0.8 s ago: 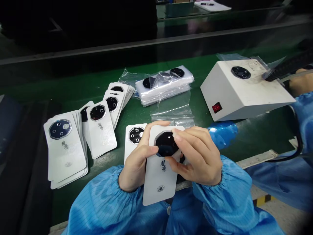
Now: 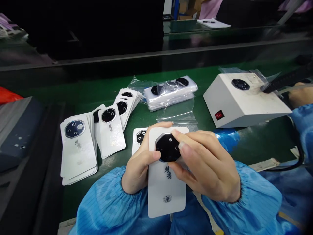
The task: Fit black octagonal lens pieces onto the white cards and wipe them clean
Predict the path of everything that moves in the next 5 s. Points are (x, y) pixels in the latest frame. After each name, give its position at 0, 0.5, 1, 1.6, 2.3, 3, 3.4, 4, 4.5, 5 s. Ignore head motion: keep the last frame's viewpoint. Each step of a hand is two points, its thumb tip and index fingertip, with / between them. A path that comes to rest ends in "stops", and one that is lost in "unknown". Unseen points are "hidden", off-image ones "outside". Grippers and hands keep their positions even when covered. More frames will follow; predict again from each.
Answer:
white phone back card with black lettering: (168, 172) (145, 184) (144, 190) (145, 190) (150, 185) (156, 179) (156, 174) (157, 169) (163, 170) (160, 167)
black octagonal lens piece: (169, 148) (144, 154) (147, 157) (148, 157) (146, 153) (152, 147) (151, 145) (157, 143) (163, 145) (157, 138)
left hand: (164, 149)/(168, 125) (140, 158)/(149, 122) (140, 160)/(150, 125) (143, 162)/(152, 123) (145, 157)/(153, 119) (146, 149)/(150, 116) (153, 155)/(146, 115) (155, 149)/(154, 128) (161, 151)/(160, 130) (157, 146)/(155, 127)

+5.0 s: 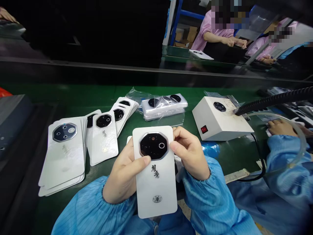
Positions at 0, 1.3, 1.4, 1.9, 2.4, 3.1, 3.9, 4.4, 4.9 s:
white phone back card with black lettering: (155, 172) (161, 170) (161, 170) (162, 176) (162, 174) (162, 176) (156, 196) (90, 153) (105, 150)
black octagonal lens piece: (154, 146) (160, 143) (160, 143) (162, 150) (161, 149) (162, 145) (156, 147) (96, 121) hidden
left hand: (153, 153)/(153, 136) (159, 153)/(158, 161) (160, 154)/(157, 162) (150, 150)/(151, 170) (154, 154)/(162, 163) (153, 148)/(154, 161) (151, 147)/(154, 144) (101, 122)/(92, 113) (111, 116)/(104, 109)
right hand: (167, 144)/(172, 148) (161, 154)/(164, 158) (163, 151)/(163, 158) (170, 154)/(169, 166) (169, 154)/(171, 166) (163, 154)/(164, 160) (160, 144)/(156, 154) (154, 144)/(157, 152) (147, 150)/(156, 153)

